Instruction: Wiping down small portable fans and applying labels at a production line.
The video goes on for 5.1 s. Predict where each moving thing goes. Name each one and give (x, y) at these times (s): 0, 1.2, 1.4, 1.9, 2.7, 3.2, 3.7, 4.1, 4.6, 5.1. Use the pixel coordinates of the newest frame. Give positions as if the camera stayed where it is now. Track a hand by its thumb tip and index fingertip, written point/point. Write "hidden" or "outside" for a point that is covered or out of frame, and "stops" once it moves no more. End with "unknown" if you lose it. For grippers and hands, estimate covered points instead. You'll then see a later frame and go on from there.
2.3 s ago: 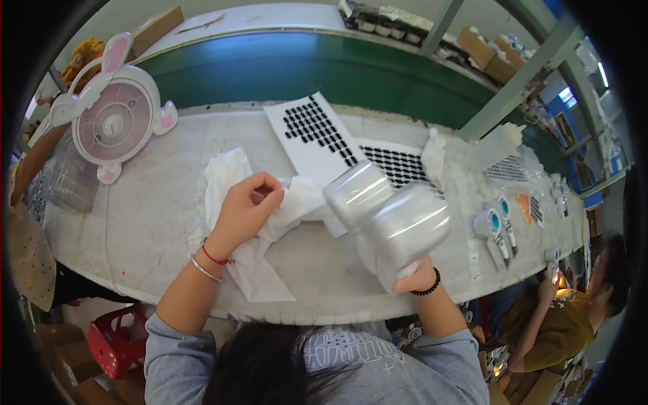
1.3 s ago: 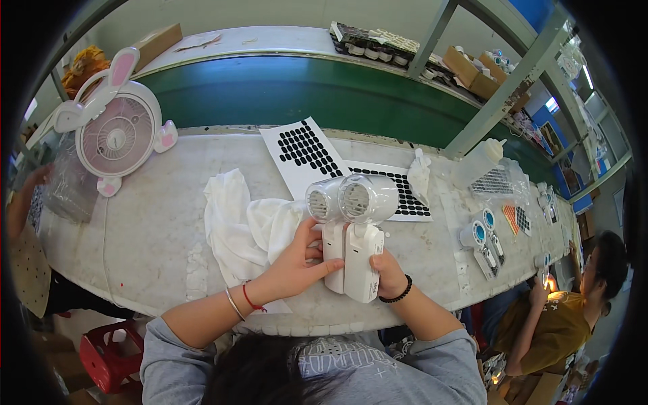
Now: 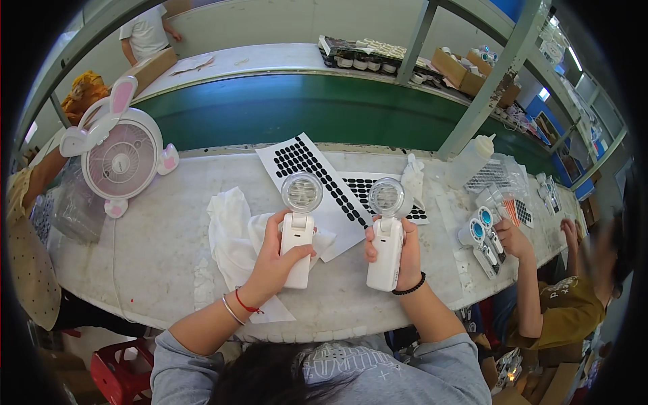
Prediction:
white handheld fan: (299, 231) (280, 191) (249, 143) (230, 117) (205, 115) (213, 132) (257, 104) (223, 110) (220, 119) (220, 119)
white handheld fan: (386, 233) (378, 209) (364, 167) (324, 114) (305, 107) stops
white handheld fan: (481, 246) (481, 246) (481, 246) (481, 246) (481, 246) (481, 246) (481, 246) (481, 246) (474, 241) (451, 256)
white handheld fan: (491, 230) (491, 230) (491, 230) (491, 230) (491, 230) (491, 230) (491, 230) (491, 230) (487, 232) (466, 233)
partly used black sticker sheet: (314, 187) (314, 187) (314, 187) (314, 187) (314, 187) (314, 187) (314, 187) (314, 187) (314, 192) (337, 204)
left hand: (307, 248)/(293, 210) (259, 199)/(275, 185) (239, 159)/(245, 145) (230, 148)/(241, 135) (232, 162)/(231, 132) (238, 170)/(236, 136) (257, 129)/(244, 108) (226, 125)/(219, 109) (272, 157)/(271, 137) (269, 174)/(260, 159)
right hand: (402, 216)/(374, 218) (381, 212)/(365, 203) (364, 168)/(354, 166) (326, 114)/(330, 115) (257, 210)/(255, 151) (264, 220)/(261, 159) (326, 218)/(321, 189) (468, 275)/(493, 251) (474, 267)/(493, 240) (445, 283)/(470, 245)

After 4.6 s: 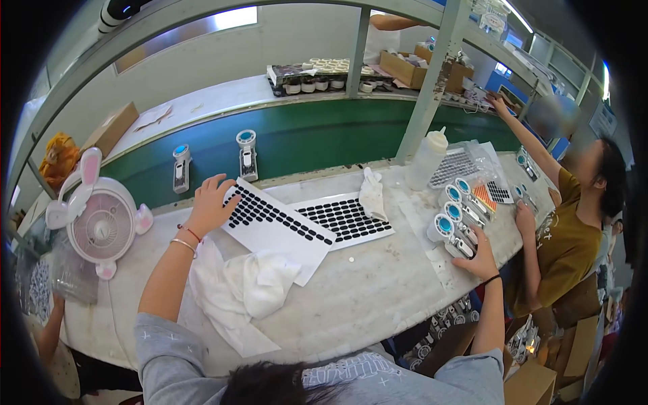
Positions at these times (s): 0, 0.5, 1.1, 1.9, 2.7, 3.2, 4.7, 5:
white handheld fan: (451, 236) (423, 260) (315, 343) (312, 337) stops
white handheld fan: (462, 224) (434, 234) (309, 310) stops
partly used black sticker sheet: (273, 229) (301, 234) (303, 235) (323, 198) (330, 224) (320, 231) stops
full black sticker sheet: (344, 220) (344, 220) (344, 220) (295, 228) (288, 229) stops
left hand: (236, 200)/(231, 180) (236, 217)/(227, 203) (250, 242)/(226, 233) (267, 169)/(270, 158) (282, 334)/(292, 312) (315, 356)/(309, 321) (315, 349)/(307, 317) (315, 349)/(307, 317)
right hand: (457, 260)/(471, 230) (426, 285)/(443, 243) (345, 340)/(330, 306) (369, 228)/(378, 208) (369, 253)/(368, 246) (350, 267)/(349, 261) (331, 309)/(318, 300) (332, 308)/(315, 302)

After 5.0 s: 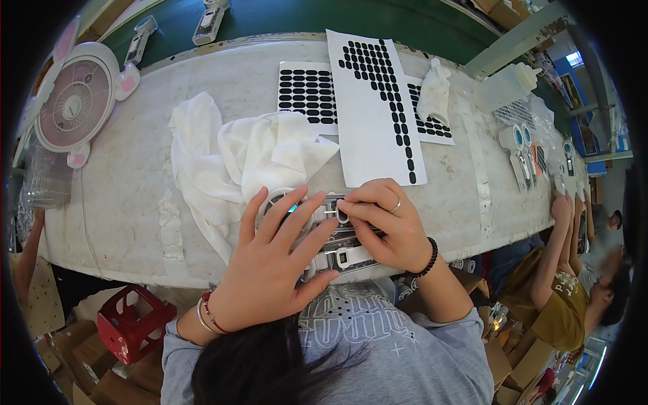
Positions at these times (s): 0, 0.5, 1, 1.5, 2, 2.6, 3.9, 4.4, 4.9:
white handheld fan: (329, 259) (329, 259) (329, 259) (329, 259) (329, 259) (329, 259) (315, 265) (314, 271) (305, 221)
white handheld fan: (326, 209) (326, 209) (326, 209) (326, 209) (326, 209) (326, 209) (315, 213) (326, 219) (349, 186)
left hand: (330, 273)/(329, 225) (336, 267)/(343, 217) (331, 256)/(340, 214) (308, 258)/(319, 231) (310, 262)/(319, 232) (308, 260)/(317, 231) (231, 233)/(244, 198) (246, 245)/(246, 200) (321, 238)/(325, 205)
right hand: (361, 216)/(345, 204) (420, 163)/(418, 150) (395, 144)/(401, 137) (393, 201)/(397, 193) (352, 265)/(349, 259) (351, 261)/(346, 254) (355, 269)/(331, 232) (348, 269)/(328, 243) (327, 248)/(346, 184)

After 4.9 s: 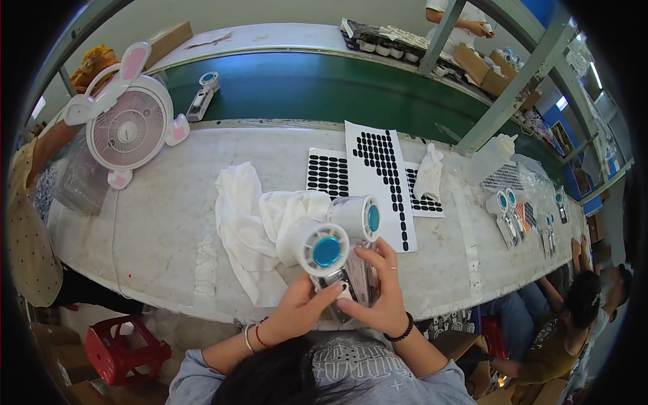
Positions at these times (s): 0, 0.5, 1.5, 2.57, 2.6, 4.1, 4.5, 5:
white handheld fan: (326, 271) (320, 268) (309, 268) (312, 255) (312, 255) (320, 261) (325, 270) (330, 280)
white handheld fan: (359, 248) (351, 259) (363, 273) (372, 254) (371, 254) (373, 263) (372, 269) (379, 278)
left hand: (336, 288)/(340, 263) (317, 271)/(330, 251) (284, 251)/(319, 254) (331, 261)/(314, 234) (329, 260)/(314, 234) (307, 269)/(305, 223) (328, 292)/(300, 228) (334, 304)/(310, 242)
right hand: (339, 297)/(357, 247) (352, 281)/(358, 239) (371, 268)/(361, 256) (383, 270)/(360, 240) (383, 268)/(358, 240) (394, 257)/(356, 247) (395, 267)/(344, 248) (393, 279)/(353, 252)

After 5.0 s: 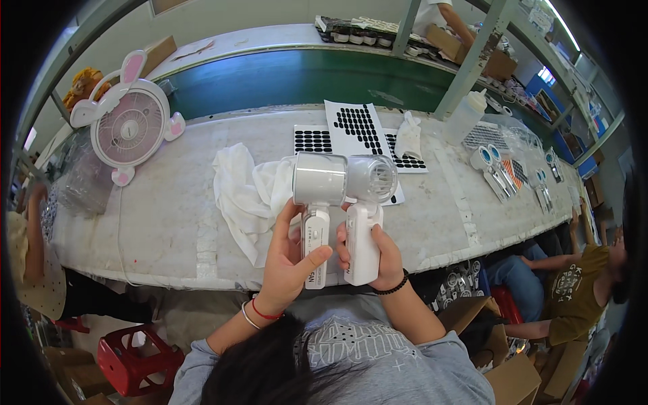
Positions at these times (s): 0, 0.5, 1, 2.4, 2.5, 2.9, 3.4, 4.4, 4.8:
white handheld fan: (317, 218) (312, 208) (296, 182) (251, 81) (241, 84) stops
white handheld fan: (366, 218) (386, 194) (361, 170) (324, 79) (314, 84) stops
white handheld fan: (491, 170) (491, 170) (491, 170) (491, 170) (491, 170) (480, 169) (488, 182) (346, 246) (346, 246)
white handheld fan: (501, 167) (501, 167) (501, 167) (501, 167) (501, 167) (491, 161) (498, 175) (353, 216) (353, 216)
left hand: (326, 248)/(299, 197) (292, 198)/(320, 192) (277, 173)/(306, 173) (246, 105)/(238, 88) (236, 115)/(234, 96) (198, 163)/(205, 146) (246, 240)/(258, 219) (325, 266)/(327, 224) (316, 252)/(319, 216)
right hand: (380, 220)/(341, 205) (405, 187)/(376, 184) (383, 161)/(355, 165) (322, 99)/(335, 85) (359, 108)/(366, 95) (479, 185)/(504, 164) (479, 203)/(502, 182) (390, 209)/(395, 201) (378, 196)/(377, 194)

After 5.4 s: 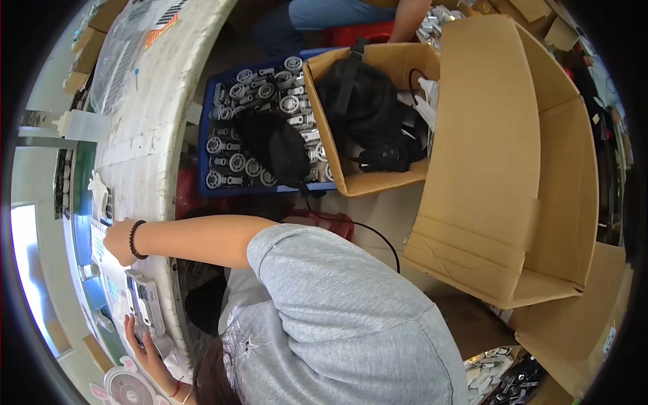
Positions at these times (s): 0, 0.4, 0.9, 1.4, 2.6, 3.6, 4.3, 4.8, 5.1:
right hand: (126, 256)/(122, 249) (70, 245)/(70, 241) unknown

